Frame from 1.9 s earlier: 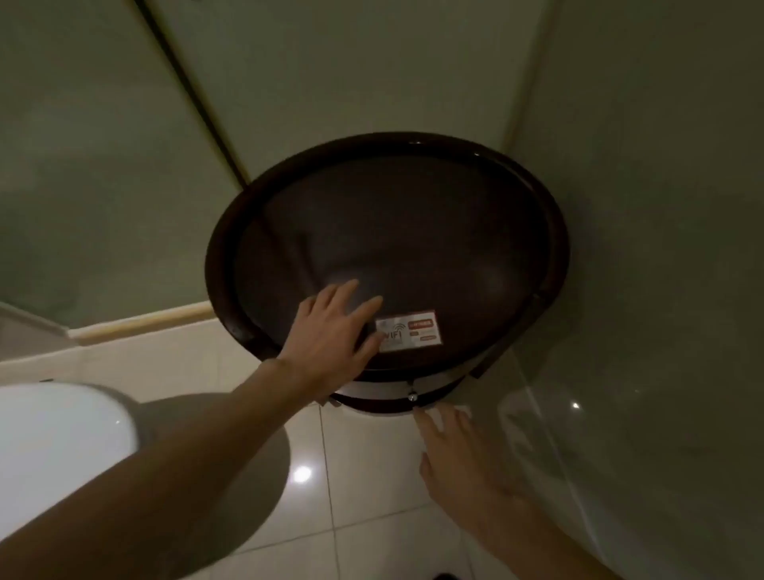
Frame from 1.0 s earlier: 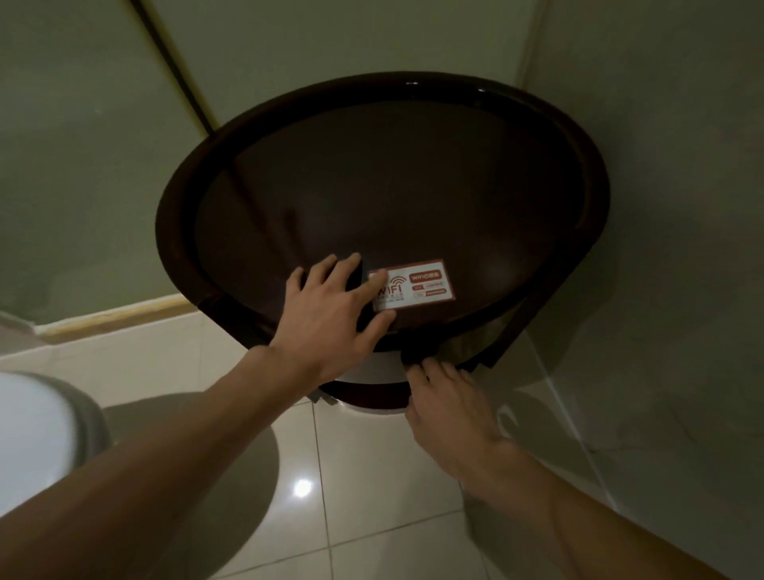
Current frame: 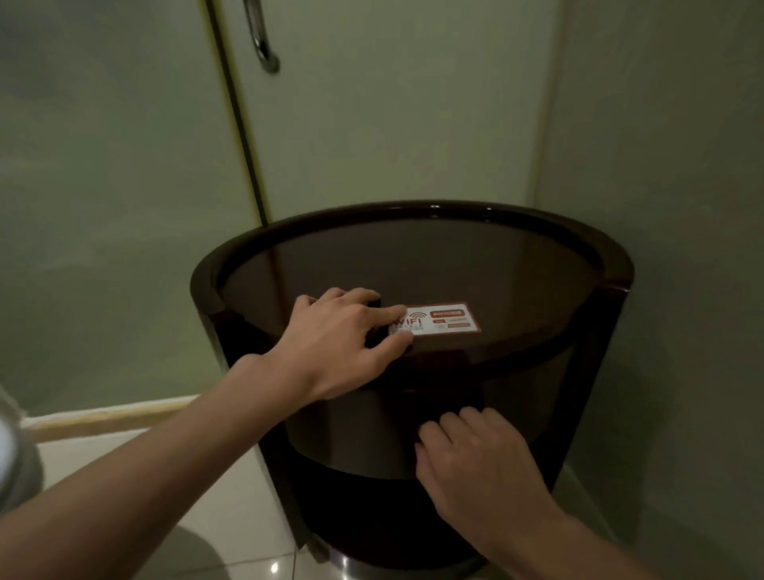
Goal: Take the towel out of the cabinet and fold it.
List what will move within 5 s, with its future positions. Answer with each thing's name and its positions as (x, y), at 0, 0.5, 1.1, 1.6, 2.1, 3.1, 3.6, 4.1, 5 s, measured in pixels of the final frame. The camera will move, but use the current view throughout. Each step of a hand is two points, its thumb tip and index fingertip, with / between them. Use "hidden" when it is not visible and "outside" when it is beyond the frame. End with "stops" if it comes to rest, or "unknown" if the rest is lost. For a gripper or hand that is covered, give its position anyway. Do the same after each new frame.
dark wooden curved drawer: (408, 431) (409, 431) (416, 465) (428, 531) outside outside outside outside outside
white folded towel: hidden hidden (427, 379) (427, 379) (427, 379) (427, 379) (427, 379) (427, 379) (414, 392)
left hand: (410, 329)/(410, 299) (411, 328)/(408, 300) (409, 329)/(405, 305) (409, 328)/(405, 304) (410, 331)/(406, 306) (409, 330)/(406, 306) (405, 327)/(409, 309) (386, 375)/(390, 330) (379, 421)/(381, 384)
right hand: (425, 457)/(437, 469) (420, 470)/(435, 479) (428, 495)/(448, 515) (444, 574)/outside outside outside outside (448, 436)/(431, 399) (447, 407)/(453, 384)

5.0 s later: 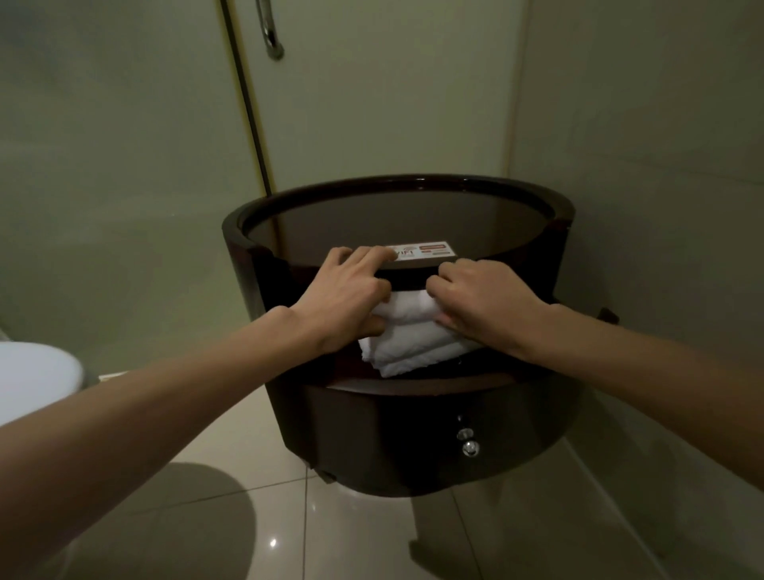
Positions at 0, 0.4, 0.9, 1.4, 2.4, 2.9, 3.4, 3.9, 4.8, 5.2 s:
white folded towel: (408, 306) (411, 314) (409, 291) (415, 210) (395, 171) (398, 218) stops
left hand: (383, 320)/(384, 297) (373, 334)/(381, 313) (367, 307)/(375, 280) (363, 163)/(367, 128) (362, 175)/(359, 152) (395, 233)/(399, 204) (398, 236)/(404, 215) (393, 268)/(410, 232) (395, 278)/(412, 238) (404, 291)/(420, 243)
right hand: (433, 306)/(438, 290) (451, 319)/(452, 298) (441, 290)/(448, 275) (456, 148)/(459, 137) (438, 151)/(428, 139) (422, 237)/(413, 211) (426, 239)/(412, 212) (431, 335)/(419, 318) (430, 366)/(425, 327) (462, 364)/(416, 314)

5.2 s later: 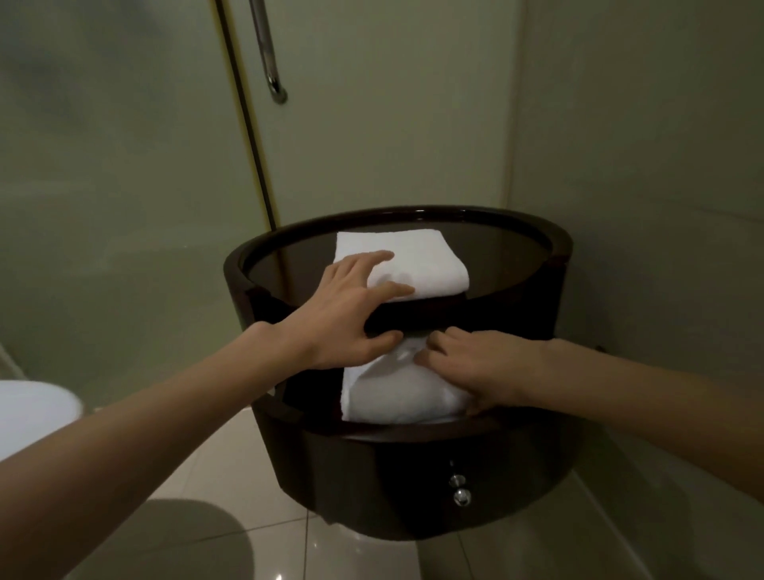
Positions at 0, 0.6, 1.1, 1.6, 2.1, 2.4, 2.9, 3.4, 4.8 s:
white folded towel: (403, 385) (419, 340) (439, 325) (416, 278) (381, 170) (381, 175) (390, 228) (397, 246) (400, 239)
left hand: (398, 334)/(414, 284) (407, 379)/(403, 312) (403, 317)/(390, 299) (384, 226)/(375, 213) (363, 112)/(353, 87) (351, 171)/(353, 141) (366, 245)/(379, 203) (391, 300)/(389, 223) (399, 288)/(396, 222)
right hand: (460, 406)/(413, 353) (444, 331)/(426, 319) (454, 289)/(433, 269) (443, 218)/(439, 200) (407, 113)/(413, 91) (408, 156)/(400, 134) (424, 227)/(413, 207) (434, 262)/(436, 240) (425, 296)/(412, 264)

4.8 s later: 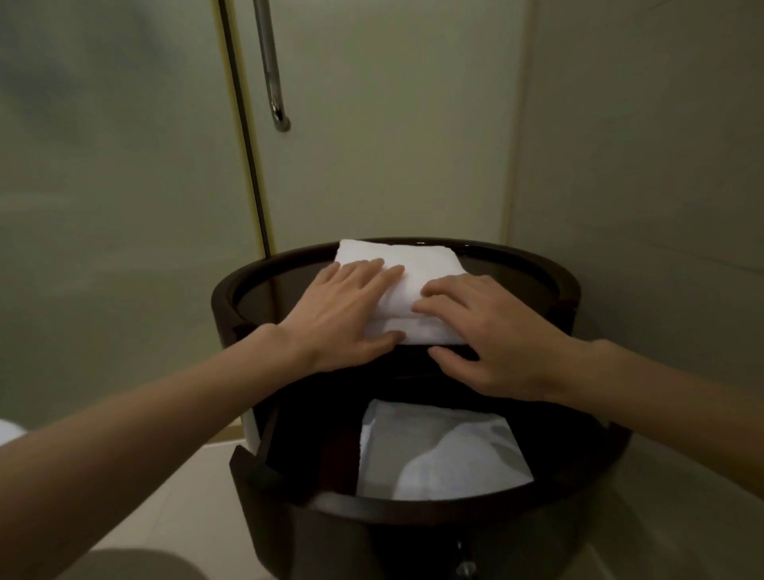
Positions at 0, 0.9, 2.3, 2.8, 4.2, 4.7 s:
white folded towel: (403, 280) (411, 295) stops
white folded towel: (439, 452) (439, 452) (412, 440) (404, 438) (418, 323) (396, 192)
left hand: (402, 334)/(400, 262) (397, 365)/(406, 288) (392, 366)/(407, 288) (388, 372)/(408, 287) (393, 250)/(385, 239) (364, 150)/(361, 105)
right hand: (431, 347)/(417, 310) (455, 471)/(429, 433) (457, 460)/(421, 402) (452, 441)/(432, 409) (449, 290)/(437, 257) (423, 150)/(426, 133)

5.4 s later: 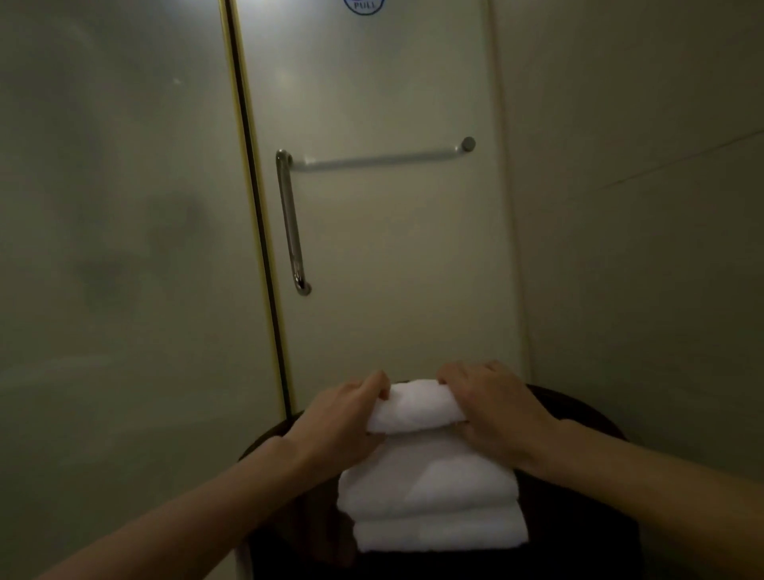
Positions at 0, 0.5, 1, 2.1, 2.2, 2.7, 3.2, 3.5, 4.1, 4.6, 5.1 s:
white folded towel: (417, 407) (429, 424) (428, 429) (435, 428) (435, 428) (435, 428) (435, 428) (435, 428) (435, 428) (435, 428) (421, 432)
left hand: (384, 430)/(386, 393) (423, 445)/(426, 394) (424, 456)/(426, 410) (434, 457)/(427, 410) (434, 457)/(427, 411) (432, 462)/(425, 413) (433, 460)/(425, 413) (433, 456)/(425, 411) (432, 458)/(425, 413) (433, 463)/(424, 411) (397, 508)/(376, 424)
right hand: (453, 413)/(437, 385) (452, 461)/(437, 398) (456, 491)/(442, 413) outside outside outside outside/(452, 565) outside/(451, 558) outside/(449, 563) outside/(447, 566) (464, 531)/(466, 435)

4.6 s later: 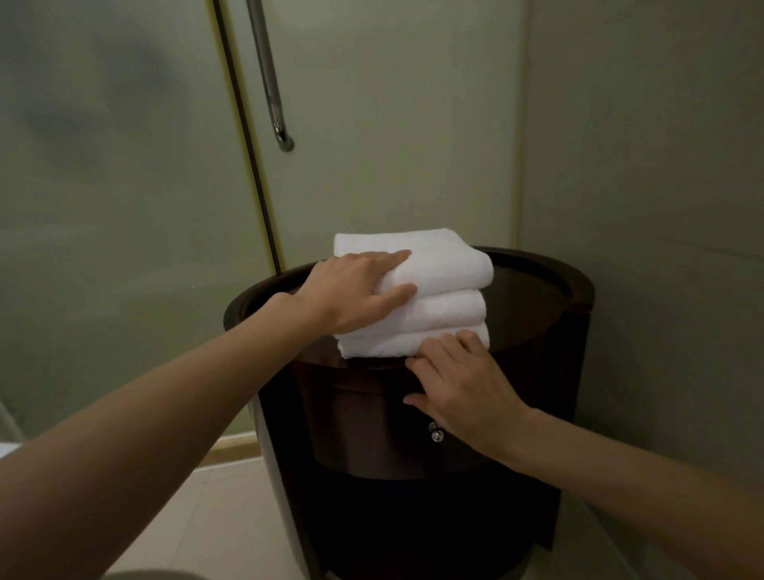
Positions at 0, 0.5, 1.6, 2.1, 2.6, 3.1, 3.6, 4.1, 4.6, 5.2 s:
white folded towel: (406, 343) (406, 343) (406, 343) (412, 354) (413, 354) (416, 367) (414, 366) (408, 332) (395, 208) outside
white folded towel: (419, 311) (419, 311) (419, 311) (411, 322) (410, 329) (413, 340) (411, 337) (406, 303) (377, 132) outside
white folded towel: (415, 261) (403, 265) (408, 270) (405, 270) (403, 273) (406, 277) (407, 276) (400, 259) (377, 151) outside
left hand: (412, 285)/(407, 247) (376, 316)/(358, 251) (393, 338)/(340, 251) (381, 384)/(387, 267) (368, 370)/(380, 281) (367, 387)/(379, 286) (381, 384)/(389, 274) (369, 343)/(382, 249) (350, 201)/(360, 113) outside
right hand: (410, 400)/(418, 367) (435, 338)/(445, 261) (429, 364)/(450, 247) (446, 387)/(422, 266) (454, 369)/(429, 267) (466, 391)/(435, 289) (454, 395)/(434, 284) (437, 332)/(416, 254) (405, 178)/(377, 111) outside

